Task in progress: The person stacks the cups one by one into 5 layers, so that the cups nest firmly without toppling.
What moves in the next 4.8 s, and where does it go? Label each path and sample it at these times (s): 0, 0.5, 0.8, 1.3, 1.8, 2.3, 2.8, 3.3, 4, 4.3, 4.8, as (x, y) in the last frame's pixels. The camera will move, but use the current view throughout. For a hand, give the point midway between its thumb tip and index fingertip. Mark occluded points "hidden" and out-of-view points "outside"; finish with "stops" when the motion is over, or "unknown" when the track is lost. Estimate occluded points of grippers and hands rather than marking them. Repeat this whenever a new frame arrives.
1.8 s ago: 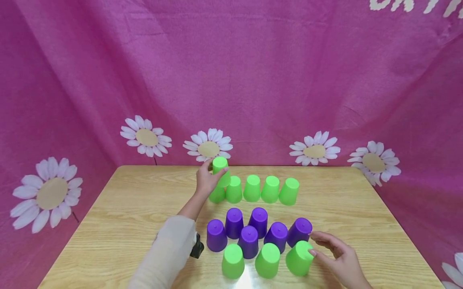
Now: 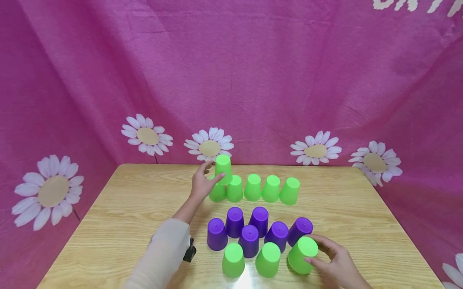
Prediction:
green plastic cup: (302, 254) (310, 237) (311, 227) (310, 214) (310, 205) (304, 197) (300, 185) (292, 177) (290, 174) stops
left hand: (221, 167) (216, 172) (213, 176) (211, 182) (213, 189) (218, 211) (225, 232) (230, 242) (234, 246) (235, 249) (236, 250)
right hand: (306, 242) (315, 225) (317, 216) (315, 203) (314, 195) (308, 186) (303, 174) (295, 167) (293, 164) stops

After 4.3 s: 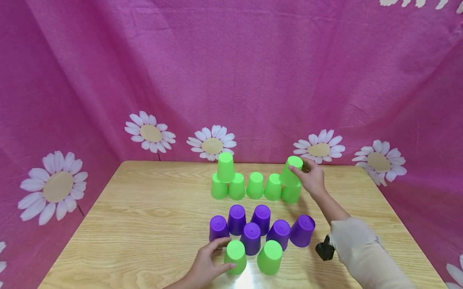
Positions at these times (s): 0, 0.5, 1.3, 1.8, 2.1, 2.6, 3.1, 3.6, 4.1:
green plastic cup: (235, 257) (235, 257) (235, 257) (234, 255) (233, 252) (231, 246) (229, 233) (227, 219) (228, 205)
left hand: (237, 246) (238, 247) (241, 248) (239, 246) (237, 243) (234, 236) (232, 224) (230, 211) (230, 198)
right hand: (295, 161) (295, 160) (305, 171) (308, 186) (308, 195) (300, 212) (292, 229) (283, 244) (276, 248)

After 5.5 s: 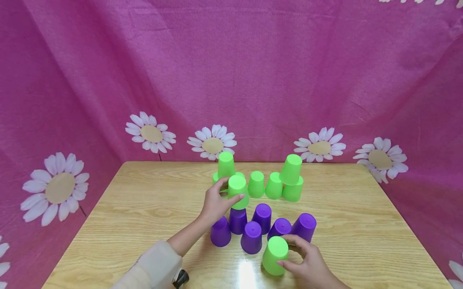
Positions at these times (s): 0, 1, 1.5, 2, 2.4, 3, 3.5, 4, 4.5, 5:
green plastic cup: (238, 192) (242, 182) (243, 177) (246, 174) (245, 172) (246, 170) stops
green plastic cup: (275, 255) (281, 223) (277, 221) (277, 211) (276, 211) (276, 206) (276, 202) (275, 198) (277, 188) (274, 178)
left hand: (241, 184) (245, 176) (247, 170) (248, 167) (248, 165) (248, 162) (247, 161) (247, 161) (247, 161) (243, 172)
right hand: (279, 245) (287, 214) (283, 211) (283, 203) (282, 203) (282, 198) (281, 194) (280, 190) (283, 182) (280, 171)

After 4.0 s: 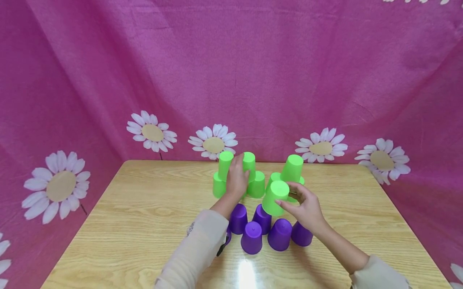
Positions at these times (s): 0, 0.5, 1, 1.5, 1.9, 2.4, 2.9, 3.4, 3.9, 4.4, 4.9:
green plastic cup: (276, 198) (278, 188) (275, 178) (272, 173) (270, 170) stops
purple plastic cup: (228, 235) (228, 235) (228, 235) (228, 235) (228, 235) (228, 235) (219, 230) stops
left hand: (248, 161) (248, 161) (243, 172) (238, 189) (233, 199) (231, 212) (231, 216) (231, 218) (228, 219) (227, 221) (226, 222)
right hand: (281, 190) (283, 183) (281, 171) (277, 166) (275, 164) (275, 161) (273, 162) (275, 160) (276, 160) (278, 167) (281, 180)

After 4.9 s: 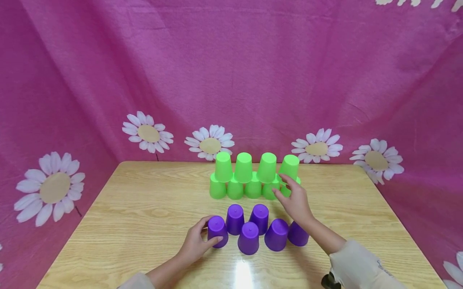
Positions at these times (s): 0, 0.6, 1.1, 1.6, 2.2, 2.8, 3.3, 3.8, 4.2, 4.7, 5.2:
purple plastic cup: (218, 231) (214, 223) (208, 212) (208, 205) (216, 198) (223, 185) (228, 177) (230, 167) (229, 158) (231, 151) (231, 149)
purple plastic cup: (297, 234) (297, 234) (297, 234) (301, 230) (300, 230) (300, 229) (301, 224) (298, 208) (290, 193) (276, 174) (265, 159)
left hand: (223, 223) (219, 215) (213, 205) (213, 197) (220, 191) (226, 178) (231, 171) (232, 161) (232, 151) (235, 145) (235, 142)
right hand: (277, 180) (291, 192) (298, 205) (300, 215) (302, 221) (303, 224) (304, 218) (301, 203) (293, 189) (281, 171) (269, 156)

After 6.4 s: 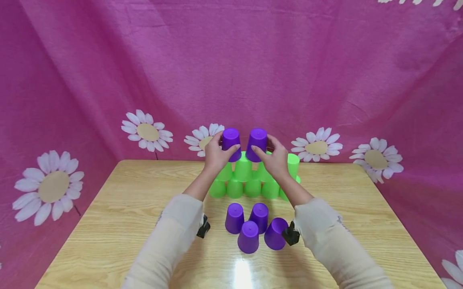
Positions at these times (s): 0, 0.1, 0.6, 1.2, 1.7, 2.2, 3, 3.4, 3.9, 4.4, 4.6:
left hand: (235, 138) (236, 138) (236, 138) (234, 138) (225, 146) (221, 158) (228, 186) (233, 198) (237, 205) (238, 209) (238, 209)
right hand: (260, 141) (260, 141) (259, 140) (262, 142) (268, 154) (274, 170) (276, 194) (278, 206) (281, 217) (280, 227) (280, 229)

